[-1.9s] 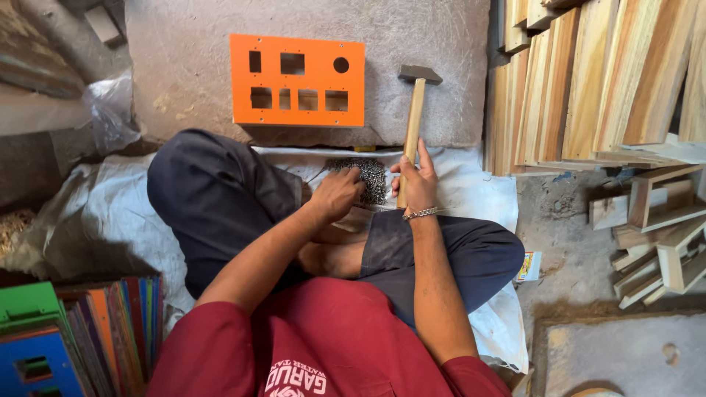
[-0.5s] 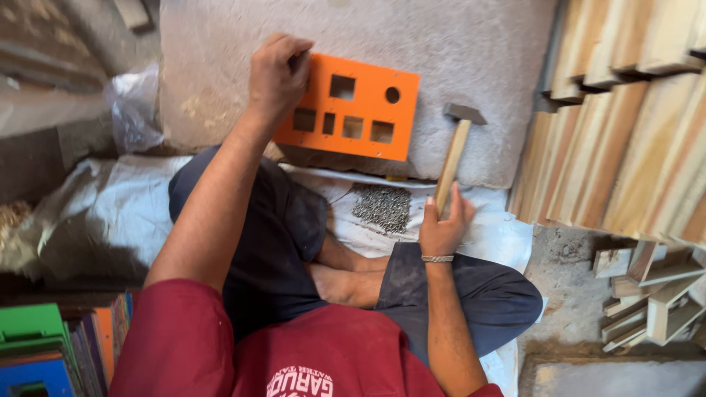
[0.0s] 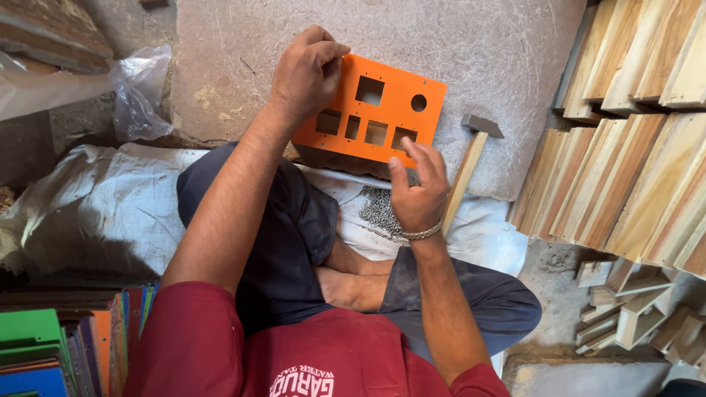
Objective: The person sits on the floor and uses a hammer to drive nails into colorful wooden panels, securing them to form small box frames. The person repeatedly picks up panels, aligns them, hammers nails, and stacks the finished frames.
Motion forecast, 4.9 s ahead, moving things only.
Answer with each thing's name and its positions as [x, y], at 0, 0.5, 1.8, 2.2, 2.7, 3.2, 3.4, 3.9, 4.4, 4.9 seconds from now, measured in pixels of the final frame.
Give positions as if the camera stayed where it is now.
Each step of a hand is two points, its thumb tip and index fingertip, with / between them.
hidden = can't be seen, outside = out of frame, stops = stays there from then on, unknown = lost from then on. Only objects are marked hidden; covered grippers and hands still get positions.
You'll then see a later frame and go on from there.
hammer with wooden handle: [467, 171] [467, 171] [467, 171] [468, 190] [382, 125] [383, 113] [375, 120] [435, 122] [402, 143] [378, 126]
left hand: [338, 57]/[344, 53] [338, 57]/[342, 54] [332, 58]/[335, 30] [330, 56]/[312, 4] [332, 59]/outside [332, 58]/[299, 1] [331, 59]/[298, 1] [331, 64]/[332, 22] [338, 63]/[337, 64] [332, 59]/[318, 14]
right hand: [393, 158]/[404, 138] [366, 92]/[357, 53] [442, 183]/[480, 170] [436, 205]/[449, 187] [374, 173]/[391, 131] [376, 168]/[394, 125] [373, 171]/[388, 128] [406, 167]/[441, 120] [383, 189]/[409, 148] [373, 174]/[390, 130]

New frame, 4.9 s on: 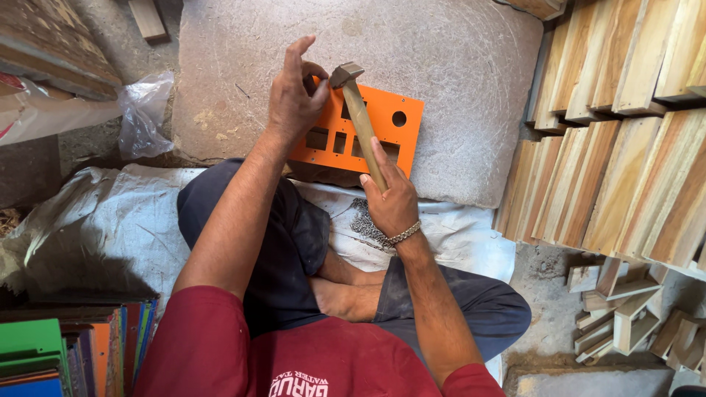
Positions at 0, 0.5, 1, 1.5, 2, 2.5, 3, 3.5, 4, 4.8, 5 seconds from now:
wooden box frame with orange cut-out panel: [354, 128] [354, 128] [354, 128] [354, 128] [354, 128] [354, 128] [389, 140] [411, 162] [400, 138] [391, 167] [404, 120]
hammer with wooden handle: [362, 125] [370, 117] [375, 113] [527, 192] [385, 94] [400, 205] [374, 237] [372, 243] [401, 244] [404, 242] [441, 233]
left hand: [323, 78]/[309, 39] [322, 79]/[301, 35] [322, 78]/[297, 33] [302, 88]/[293, 39] [301, 86]/[295, 42] [301, 74]/[300, 40] [348, 116]/[328, 85] [359, 146]/[357, 121] [351, 142]/[349, 105] [366, 160]/[356, 113] [392, 127]/[393, 85]
right hand: [363, 179]/[377, 137] [366, 175]/[383, 135] [370, 175]/[386, 135] [394, 194]/[413, 160] [368, 165]/[388, 134] [385, 248]/[408, 218] [362, 258]/[380, 225] [363, 257]/[380, 224] [389, 293]/[415, 267] [394, 283]/[416, 249] [416, 278]/[442, 250]

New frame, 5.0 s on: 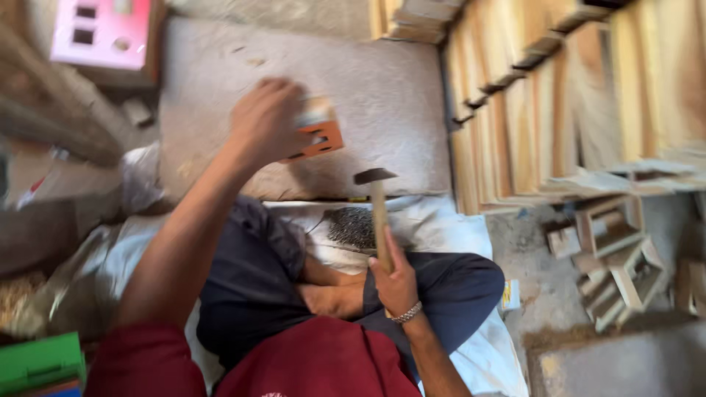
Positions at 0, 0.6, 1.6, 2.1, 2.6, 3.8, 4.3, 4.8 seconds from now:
wooden box frame with orange cut-out panel: [303, 130] [277, 142] [283, 132] [268, 115] [273, 122] [303, 142] [303, 145] [280, 128]
hammer with wooden handle: [381, 218] [341, 157] [377, 219] [374, 219] [367, 217] [381, 164] [398, 158] [382, 194]
left hand: [304, 141]/[293, 111] [292, 141]/[287, 112] [250, 128]/[254, 134] [317, 187]/[318, 194] [262, 84]/[252, 63] [336, 148]/[314, 124] [337, 149]/[314, 124] [293, 104]/[262, 72]
right hand: [373, 265]/[388, 234] [354, 220]/[358, 181] [367, 242]/[384, 212] [364, 238]/[380, 210] [358, 239]/[373, 212] [388, 220]/[397, 178] [395, 214]/[409, 176] [374, 236]/[390, 201]

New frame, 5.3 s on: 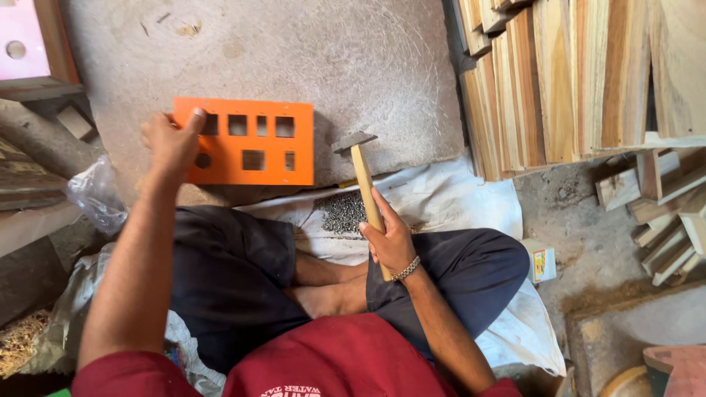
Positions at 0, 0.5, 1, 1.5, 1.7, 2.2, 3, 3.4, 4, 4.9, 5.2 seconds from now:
wooden box frame with orange cut-out panel: [244, 142] [275, 156] stops
hammer with wooden handle: [366, 196] [378, 189] [377, 191] [376, 191] [370, 194] [373, 192] [366, 194] [386, 187] [391, 198] [363, 179] [347, 159]
left hand: [202, 115]/[182, 124] [346, 239]/[344, 233] [345, 231]/[345, 231] [346, 234]/[343, 227] [335, 233]/[334, 228] [333, 234]/[332, 226] [311, 196]/[307, 200] [289, 171]/[285, 171] [305, 119]/[305, 116] [307, 125]/[308, 111] [309, 128]/[290, 91]
right hand: [362, 227]/[374, 189] [371, 212]/[384, 180] [371, 214]/[383, 180] [367, 220]/[381, 185] [360, 224]/[371, 187] [363, 224]/[375, 187] [358, 227]/[368, 190] [385, 212]/[380, 191] [385, 223]/[396, 192] [367, 219]/[378, 186] [355, 203]/[360, 166]

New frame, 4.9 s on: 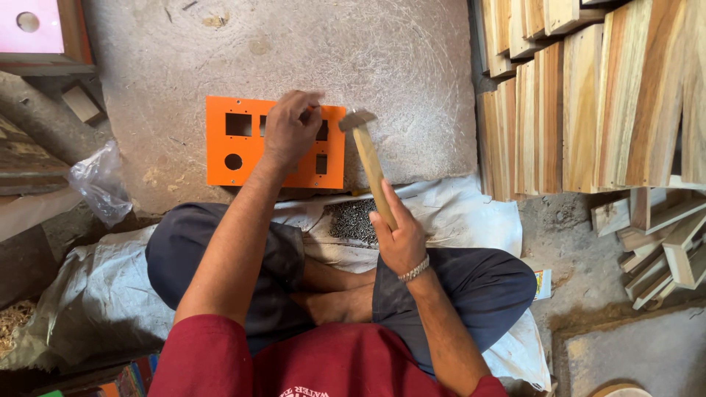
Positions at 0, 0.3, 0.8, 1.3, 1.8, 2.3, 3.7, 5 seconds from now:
hammer with wooden handle: [372, 171] [358, 148] [357, 142] [359, 145] [541, 130] [411, 145] [412, 198] [417, 190]
left hand: [317, 107]/[319, 92] [318, 111]/[304, 68] [316, 109]/[290, 61] [318, 107]/[289, 58] [302, 110]/[287, 63] [300, 108]/[292, 78] [359, 243]/[357, 242] [241, 95]/[239, 91]
right hand: [372, 213]/[386, 180] [362, 196]/[372, 158] [363, 194]/[372, 156] [365, 195]/[374, 157] [431, 192]/[448, 178] [370, 185]/[379, 162] [406, 219]/[418, 190] [408, 216]/[426, 187]

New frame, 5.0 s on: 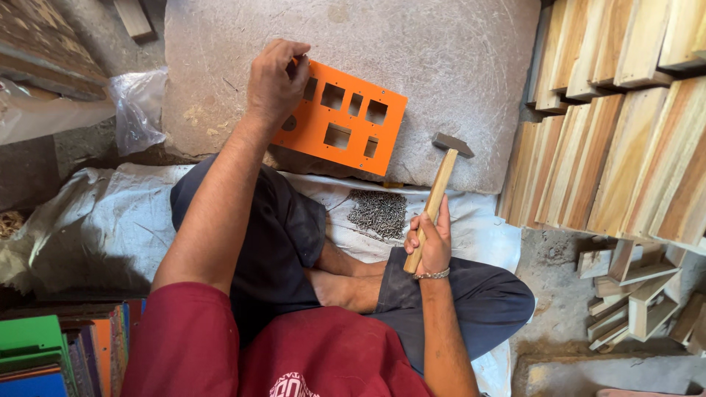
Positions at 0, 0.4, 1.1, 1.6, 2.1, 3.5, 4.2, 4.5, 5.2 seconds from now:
wooden box frame with orange cut-out panel: [333, 117] [333, 117] [333, 117] [333, 117] [333, 117] [333, 117] [338, 94] [343, 88] [367, 98]
hammer with wooden handle: [437, 194] [411, 175] [351, 112] [341, 105] [346, 106] [332, 87] [403, 159] [417, 162] [460, 170]
left hand: [305, 56]/[305, 52] [308, 59]/[309, 63] [303, 62]/[301, 45] [302, 61]/[285, 31] [302, 63]/[280, 30] [266, 26]/[280, 39] [299, 60]/[269, 37] [302, 49]/[256, 11] [310, 85]/[286, 28]
right hand: [425, 216]/[444, 194] [392, 216]/[420, 184] [350, 165]/[363, 126] [349, 160]/[357, 119] [349, 161]/[357, 120] [341, 148]/[350, 108] [385, 174]/[411, 146] unknown

